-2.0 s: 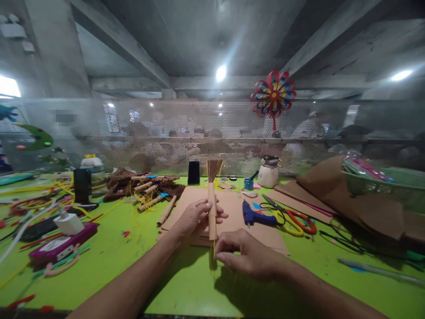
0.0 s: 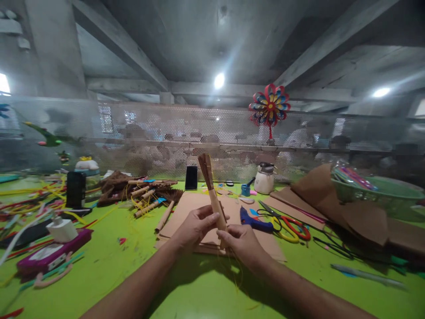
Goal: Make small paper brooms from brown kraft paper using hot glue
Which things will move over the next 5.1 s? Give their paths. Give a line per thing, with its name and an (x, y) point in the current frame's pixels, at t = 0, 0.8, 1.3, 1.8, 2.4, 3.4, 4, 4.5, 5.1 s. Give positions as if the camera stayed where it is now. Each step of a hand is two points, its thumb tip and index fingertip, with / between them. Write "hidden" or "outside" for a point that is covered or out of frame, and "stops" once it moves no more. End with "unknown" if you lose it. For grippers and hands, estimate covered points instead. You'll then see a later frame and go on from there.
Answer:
kraft paper broom with yellow string: (214, 199) (214, 200) (212, 197) (207, 198) (211, 205) (217, 213) stops
blue hot glue gun: (252, 221) (252, 221) (252, 221) (252, 221) (249, 221) (240, 212) stops
left hand: (220, 216)/(224, 210) (221, 216)/(223, 210) (218, 210)/(222, 205) (212, 207)/(215, 202) (215, 213)/(218, 210) (219, 219)/(223, 218) (220, 219)/(224, 217) unknown
right hand: (217, 231)/(224, 244) (218, 235)/(226, 245) (247, 202)/(248, 214) (262, 215)/(257, 217) (261, 227)/(252, 219) (249, 215)/(253, 225) stops

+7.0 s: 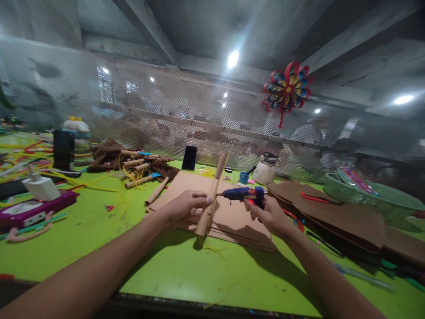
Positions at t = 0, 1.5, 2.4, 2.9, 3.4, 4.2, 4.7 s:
blue hot glue gun: (244, 194) (245, 196) (246, 197) (245, 197) (243, 203) (241, 203) (247, 193)
right hand: (246, 206)/(248, 208) (247, 207)/(250, 212) (249, 207)/(254, 215) (247, 207)/(252, 213) (248, 212)/(249, 218) (245, 212)/(246, 216) (249, 205)/(251, 208)

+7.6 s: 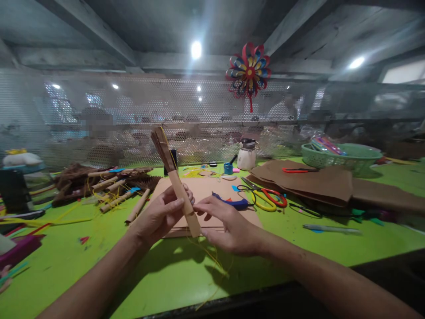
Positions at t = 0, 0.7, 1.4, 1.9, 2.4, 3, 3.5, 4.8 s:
kraft paper broom with yellow string: (177, 183) (184, 187) (181, 194) (177, 195) (171, 193) (166, 188) (174, 190) (163, 195)
left hand: (185, 202)/(188, 191) (193, 204)/(195, 192) (193, 203)/(194, 196) (189, 201)/(188, 196) (185, 198)/(187, 195) (180, 194)/(181, 192) (184, 196)/(185, 196) (174, 195)/(173, 199)
right hand: (205, 233)/(190, 211) (200, 232)/(188, 217) (202, 229)/(191, 210) (200, 239)/(185, 217) (202, 227)/(209, 235) (191, 210)/(202, 220) (194, 209)/(200, 214) outside

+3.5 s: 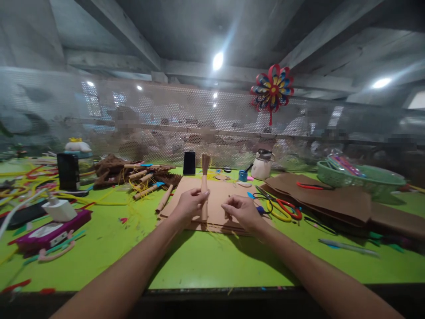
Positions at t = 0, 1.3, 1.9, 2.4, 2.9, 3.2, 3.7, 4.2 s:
kraft paper broom with yellow string: (205, 186) (192, 190) stops
left hand: (211, 193)/(210, 193) (199, 191)/(197, 195) (193, 192)/(190, 191) (191, 182)/(191, 177) (205, 187)/(202, 183) (205, 186)/(203, 184) (207, 189)/(204, 188) (205, 187)/(203, 189)
right hand: (222, 205)/(225, 210) outside (265, 169)/(265, 177) (280, 168)/(279, 171) (279, 172)/(279, 178) (268, 177)/(267, 181) (265, 177)/(264, 183) (264, 179)/(263, 184)

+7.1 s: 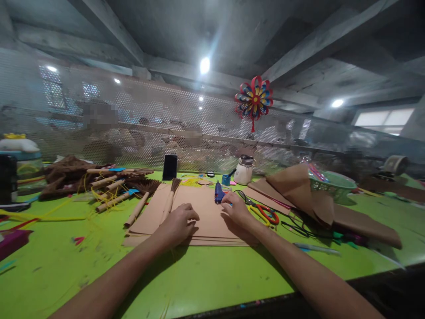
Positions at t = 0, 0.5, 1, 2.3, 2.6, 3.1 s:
left hand: (197, 223)/(199, 223) (201, 217)/(200, 224) (206, 232)/(201, 243) (207, 252)/(202, 249) (207, 250)/(201, 249) (202, 236)/(205, 240)
right hand: (223, 204)/(222, 205) (220, 203)/(225, 213) (203, 180)/(205, 178) (198, 174)/(199, 170) (187, 177)/(188, 175) (205, 182)/(202, 184)

